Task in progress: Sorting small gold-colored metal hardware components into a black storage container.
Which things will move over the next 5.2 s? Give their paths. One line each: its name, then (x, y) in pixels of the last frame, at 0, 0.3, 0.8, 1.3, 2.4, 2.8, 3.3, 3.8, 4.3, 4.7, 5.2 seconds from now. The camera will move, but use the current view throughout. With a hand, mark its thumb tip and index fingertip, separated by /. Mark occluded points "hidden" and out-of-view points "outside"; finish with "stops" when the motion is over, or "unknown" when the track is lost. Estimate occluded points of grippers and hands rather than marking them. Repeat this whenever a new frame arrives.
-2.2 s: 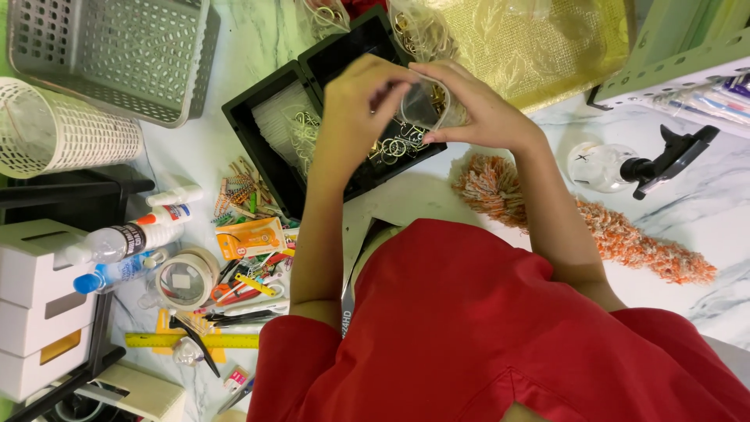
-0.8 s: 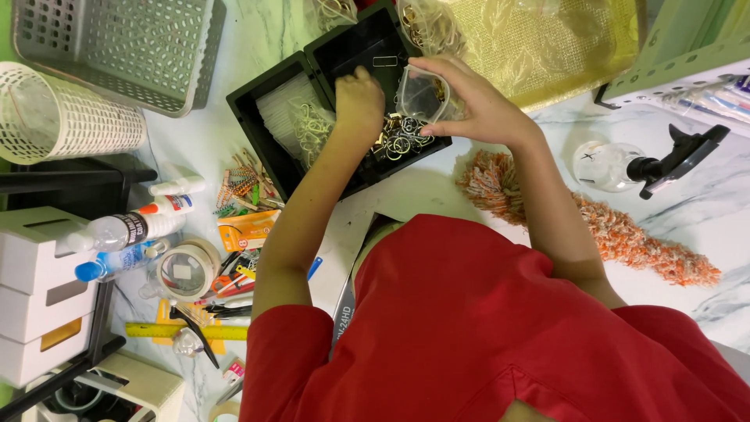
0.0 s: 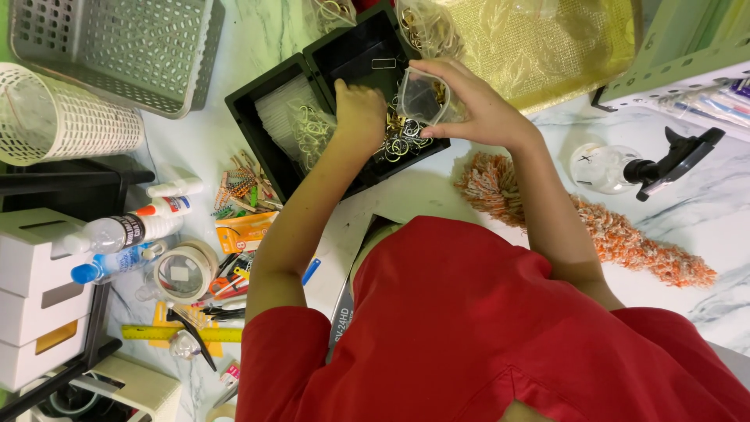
small clear zip bag of gold hardware: (427, 97) (429, 95) (431, 93) (435, 92) (447, 89) (456, 93) (450, 89) stops
small gold metal clip: hidden hidden hidden hidden hidden hidden hidden (412, 120) (422, 88) hidden hidden
left hand: (372, 108)/(369, 106) (379, 121)/(377, 115) (398, 111)/(396, 115) (391, 117)/(393, 114) (411, 104)/(405, 96) (442, 96)/(440, 84) (402, 121)/(414, 110) (416, 129)/(414, 114) (431, 99)/(428, 83) (416, 77)/(421, 59) (396, 119)/(408, 96)
right hand: (421, 140)/(411, 62) (423, 139)/(412, 61) (424, 137)/(414, 60) (427, 137)/(419, 59) (438, 132)/(436, 54) stops

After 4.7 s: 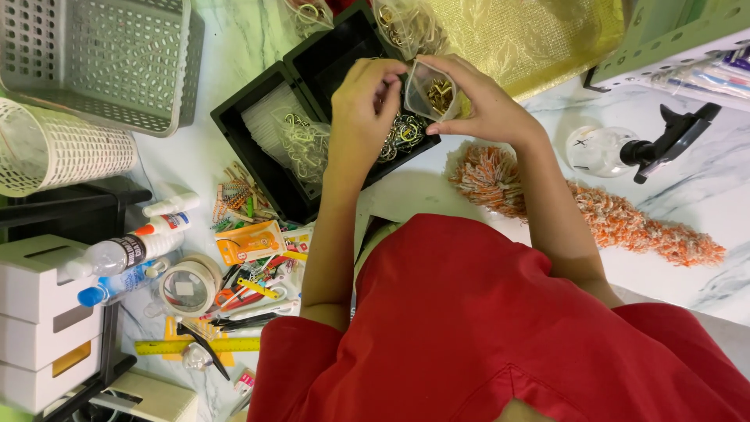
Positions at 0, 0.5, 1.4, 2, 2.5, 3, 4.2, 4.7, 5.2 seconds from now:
left hand: (397, 83)/(400, 65) (385, 124)/(395, 100) (390, 123)/(399, 110) (398, 126)/(400, 115) (388, 113)/(401, 103) (399, 130)/(401, 112) (385, 131)/(390, 131) (411, 113)/(410, 102) (391, 102)/(388, 93)

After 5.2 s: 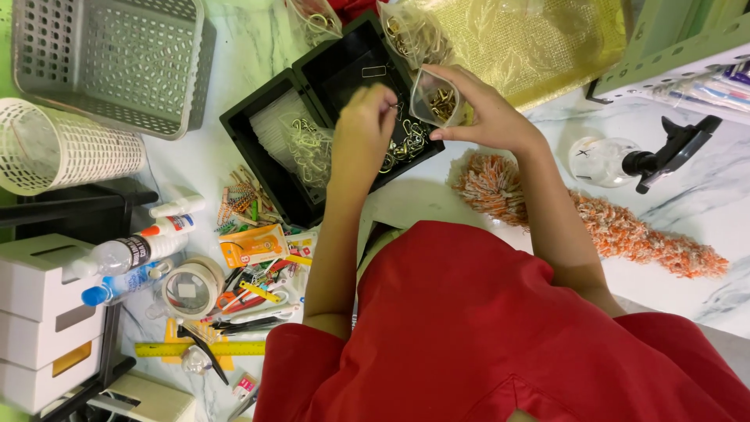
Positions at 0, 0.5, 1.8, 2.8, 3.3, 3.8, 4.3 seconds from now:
left hand: (392, 108)/(390, 100) (403, 140)/(406, 135) (398, 131)/(395, 121) (365, 130)/(375, 120) (374, 118)/(378, 111) (379, 117)/(385, 111) (389, 129)/(397, 117)

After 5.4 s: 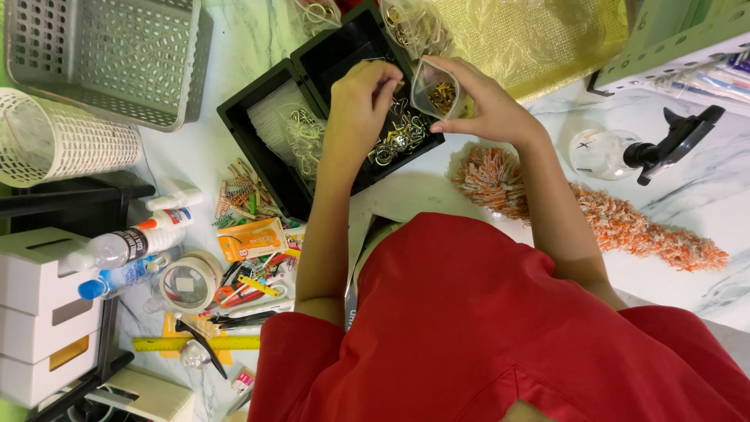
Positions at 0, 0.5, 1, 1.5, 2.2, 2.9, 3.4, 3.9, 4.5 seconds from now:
small gold metal clip: (398, 86) (414, 68) hidden hidden hidden hidden hidden hidden hidden
small gold metal clip: hidden hidden hidden hidden (416, 123) (416, 88) hidden hidden hidden
left hand: (394, 80)/(394, 72) (406, 72)/(402, 62) (396, 117)/(409, 104) (402, 125)/(406, 112) (410, 129)/(410, 117) (409, 95)/(404, 87) (388, 118)/(390, 109) (396, 123)/(405, 116) (392, 121)/(396, 121)

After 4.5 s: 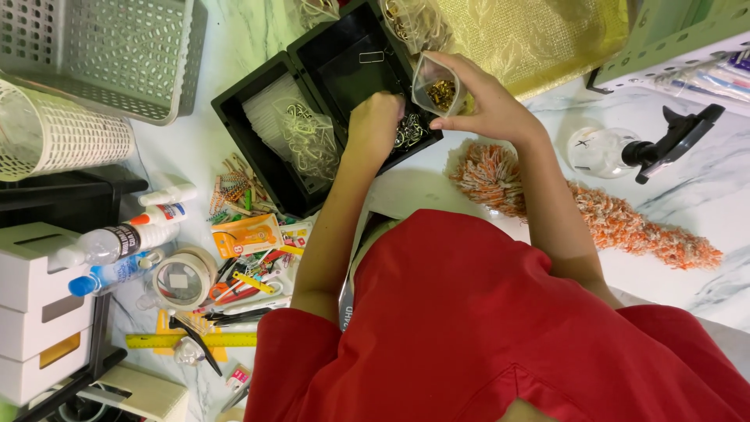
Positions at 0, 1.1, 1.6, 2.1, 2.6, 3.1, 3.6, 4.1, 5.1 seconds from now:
left hand: (392, 115)/(395, 116) (383, 110)/(391, 102) (393, 109)/(397, 106) (389, 109)/(394, 104) (391, 108)/(398, 102) (397, 117)/(402, 111) (402, 127)/(405, 117) (411, 122)/(412, 112) (434, 89)/(434, 70)

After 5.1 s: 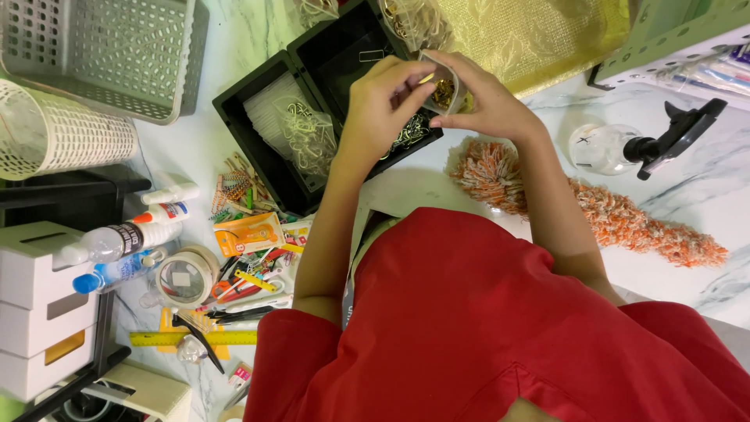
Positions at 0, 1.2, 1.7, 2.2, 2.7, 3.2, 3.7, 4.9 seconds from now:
left hand: (430, 87)/(430, 68) (429, 101)/(424, 88) (354, 91)/(359, 81) (369, 107)/(374, 108) (375, 107)/(379, 107) (406, 90)/(404, 78) (391, 80)/(386, 69) (400, 117)/(397, 106)

